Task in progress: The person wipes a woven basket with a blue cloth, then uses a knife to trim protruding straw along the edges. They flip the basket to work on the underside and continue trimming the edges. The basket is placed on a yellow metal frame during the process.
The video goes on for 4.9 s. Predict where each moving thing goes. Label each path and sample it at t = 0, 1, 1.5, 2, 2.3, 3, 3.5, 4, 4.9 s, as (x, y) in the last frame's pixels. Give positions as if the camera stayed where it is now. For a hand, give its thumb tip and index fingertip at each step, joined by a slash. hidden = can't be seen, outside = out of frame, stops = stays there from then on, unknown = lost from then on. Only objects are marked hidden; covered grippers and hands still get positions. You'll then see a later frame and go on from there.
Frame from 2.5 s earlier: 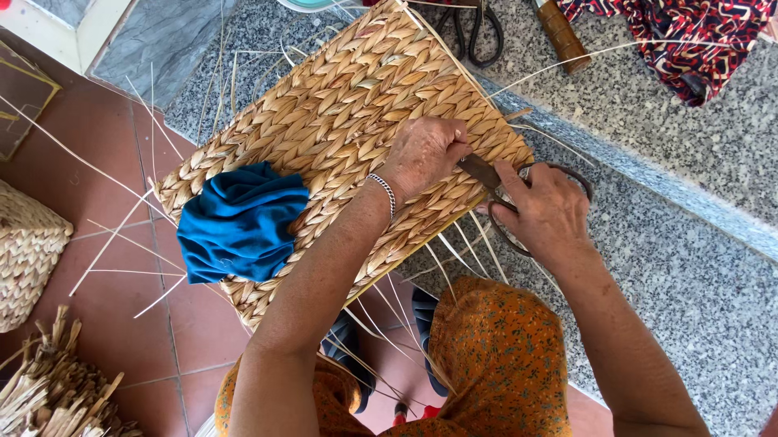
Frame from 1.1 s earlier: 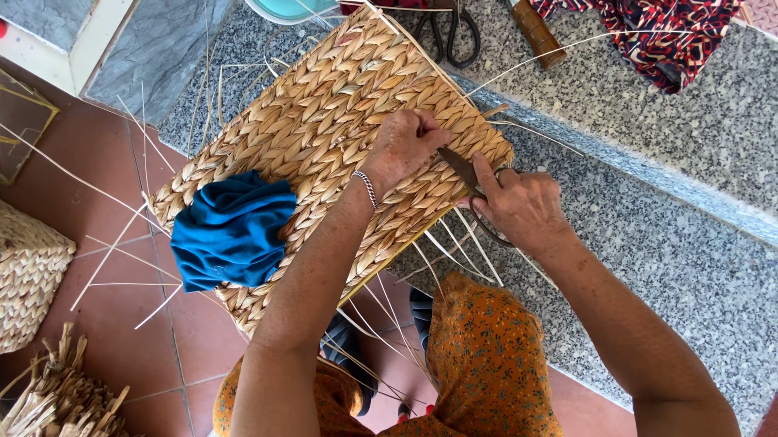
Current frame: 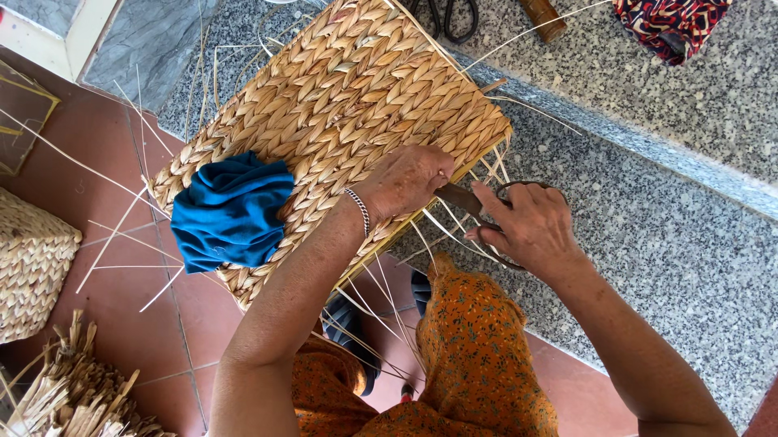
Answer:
large dark metal scissors: (486, 212) (520, 166) (502, 153) (543, 135) (533, 137) (525, 135) (513, 129) (523, 111) (385, 33)
left hand: (441, 180)/(435, 181) (463, 112)/(458, 113) (461, 108)/(460, 110) (444, 84)/(442, 77) (485, 81)/(474, 81) (488, 81)/(488, 78) (487, 73)/(487, 72) (365, 26)/(368, 39) outside
right hand: (469, 237)/(476, 188) (501, 194)/(518, 144) (483, 170)/(494, 123) (515, 148)/(522, 117) (511, 145)/(517, 125) (502, 130)/(508, 129) (494, 129)/(502, 119) (496, 126)/(510, 91) (376, 65)/(372, 15)

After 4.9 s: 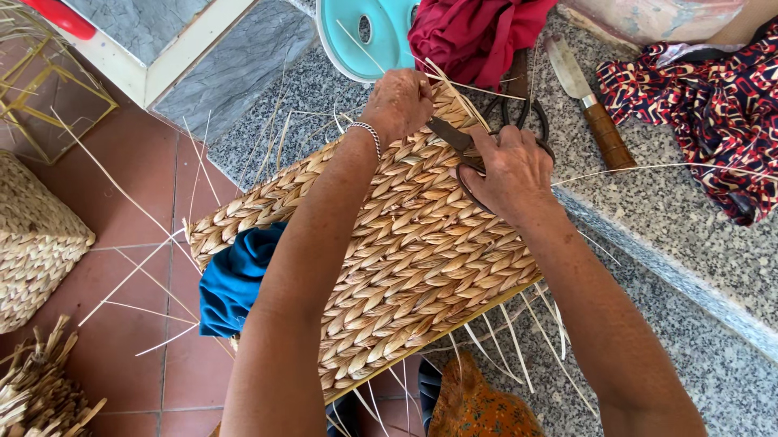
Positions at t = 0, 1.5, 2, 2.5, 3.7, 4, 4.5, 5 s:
woven straw basket on yellow frame: (377, 240) (377, 240) (377, 240) (377, 240) (377, 240) (405, 273) (389, 249) (383, 245)
blue cloth: (237, 279) (237, 279) (237, 279) (237, 279) (237, 279) (237, 279) (273, 282) (457, 182)
large dark metal scissors: (480, 151) (470, 153) (441, 134) (482, 178) outside outside stops
left hand: (426, 102)/(428, 100) (411, 88)/(415, 87) (402, 96)/(402, 96) (339, 88)/(343, 84) (219, 368)/(214, 352) (266, 387)/(273, 357) (253, 349)/(270, 343) (251, 346)/(271, 340)
right hand: (462, 175)/(473, 132) (459, 176)/(471, 130) (433, 159)/(438, 109) (475, 182)/(490, 155) (611, 407)/(630, 406) (618, 404)/(632, 388) (264, 341)/(230, 300) (457, 217)/(466, 211)

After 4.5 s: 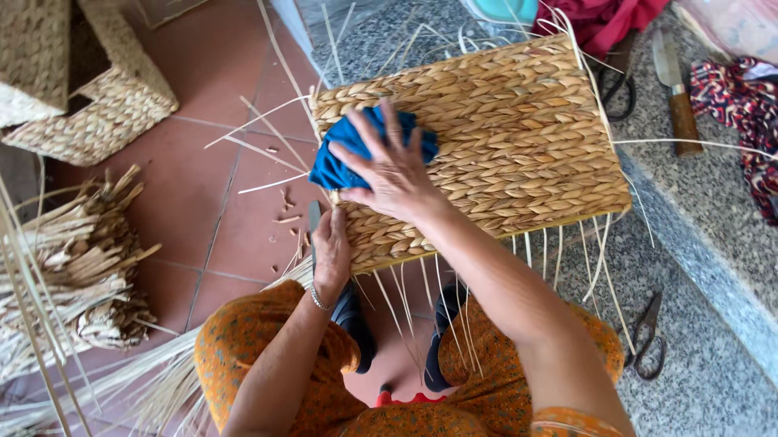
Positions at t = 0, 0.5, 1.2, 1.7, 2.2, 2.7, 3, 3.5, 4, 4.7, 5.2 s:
woven straw basket on yellow frame: (472, 152) (467, 145) (471, 151) (452, 155) (462, 156) (462, 160) (464, 160) (488, 164) (505, 179) (506, 180) (504, 190)
blue cloth: (371, 148) (561, 90) (497, 187) (575, 151) (435, 207) (504, 217) (395, 257) (517, 252) (557, 212) (544, 209) (544, 209)
left hand: (338, 210)/(348, 213) (338, 205)/(350, 210) (340, 207)/(352, 208) (328, 184)/(345, 190) (338, 183)/(350, 192) (323, 185)/(343, 187) (326, 194)/(343, 193) (354, 209)/(351, 222) (345, 174)/(341, 155) (343, 129)/(340, 127) (334, 156)/(336, 158)
right hand: (355, 197)/(341, 146) (553, 124)/(565, 117) (520, 216)/(531, 214) (537, 187)/(552, 174) (459, 244)/(439, 223) (471, 263)/(466, 237) (419, 293)/(401, 271) (554, 244)/(559, 226) (601, 251)/(617, 226) (648, 249)/(650, 253) (652, 239)/(655, 247)

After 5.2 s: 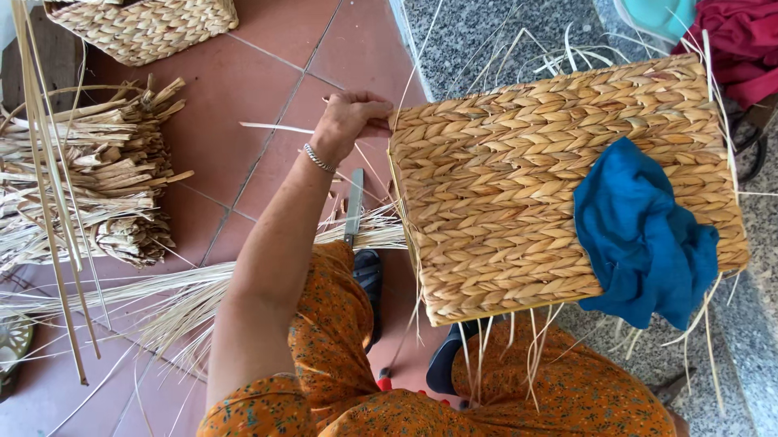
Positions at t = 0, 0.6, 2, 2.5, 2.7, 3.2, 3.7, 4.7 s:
woven straw basket on yellow frame: (565, 188) (584, 232) (592, 245) stops
large dark metal scissors: (671, 388) hidden (399, 278) (409, 335) (491, 369) (518, 320) (510, 314) (484, 301)
left hand: (388, 105)/(390, 106) (390, 199)/(393, 204) (382, 218)/(381, 218) (371, 201)/(373, 185) (439, 237)/(447, 223) (469, 242)/(467, 246) (458, 242)/(458, 243) (473, 247)/(470, 241)
right hand: (703, 279)/(700, 285) outside (396, 258)/(375, 270) (419, 328)/(382, 307) (465, 358)/(470, 320) (501, 344)/(529, 300) (488, 337)/(521, 297) (470, 319)/(490, 277)

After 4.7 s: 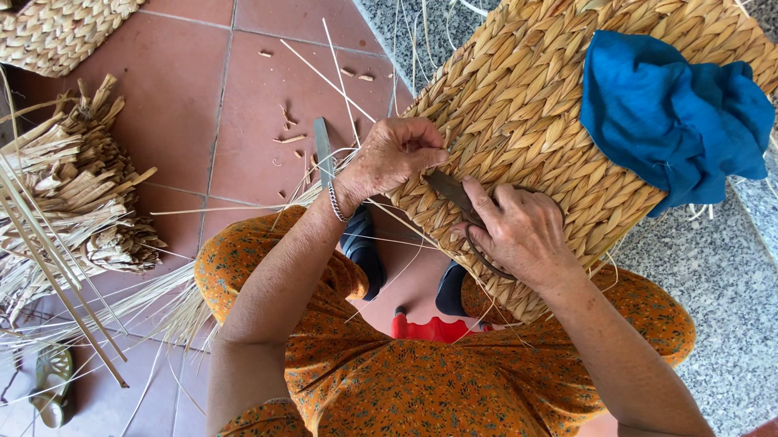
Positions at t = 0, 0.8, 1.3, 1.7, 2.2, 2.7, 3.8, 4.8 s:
woven straw basket on yellow frame: (577, 131) (577, 131) (577, 131) (555, 105) (515, 82) (493, 89) (568, 65) (568, 65)
blue cloth: (672, 119) (672, 119) (672, 119) (703, 56) outside outside stops
large dark metal scissors: (474, 212) (466, 211) (693, 126) outside outside hidden (665, 81) (648, 73)
left hand: (443, 159)/(439, 154) (427, 135)/(427, 134) (331, 174)/(332, 162) (443, 220)/(434, 204) (402, 189)/(405, 187) (354, 165)/(352, 167) (573, 34)/(601, 13) (577, 19)/(599, 5)
right hand: (462, 232)/(468, 183) (449, 229)/(460, 179) (638, 151)/(716, 120) (772, 103)/outside outside outside (621, 105)/(675, 48) (609, 99)/(654, 39)

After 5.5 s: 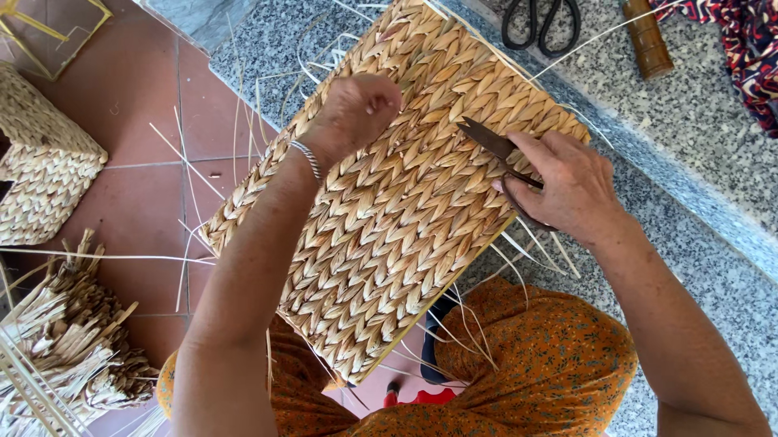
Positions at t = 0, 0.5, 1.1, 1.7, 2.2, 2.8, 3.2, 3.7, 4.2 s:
woven straw basket on yellow frame: (389, 185) (389, 185) (389, 185) (396, 176) (379, 152) (113, 187) (216, 222) (334, 250) (343, 296)
large dark metal scissors: (513, 158) (508, 157) (510, 163) (541, 28) (529, 20) (434, 17) (464, 137) (574, 220) (689, 306)
left hand: (394, 102)/(400, 100) (420, 126)/(421, 123) (369, 93)/(377, 94) (246, 272)/(245, 281) (237, 240)/(242, 257) outside/(15, 296) (38, 350)/(106, 312) (224, 372)/(194, 328) (237, 408)/(211, 373)
right hand: (504, 187)/(514, 139) (501, 182)/(506, 137) (499, 180)/(501, 145) (522, 46)/(547, 23) (506, 28)/(523, 20) outside (459, 75)/(436, 76) (517, 195)/(511, 182) (660, 267)/(680, 256)

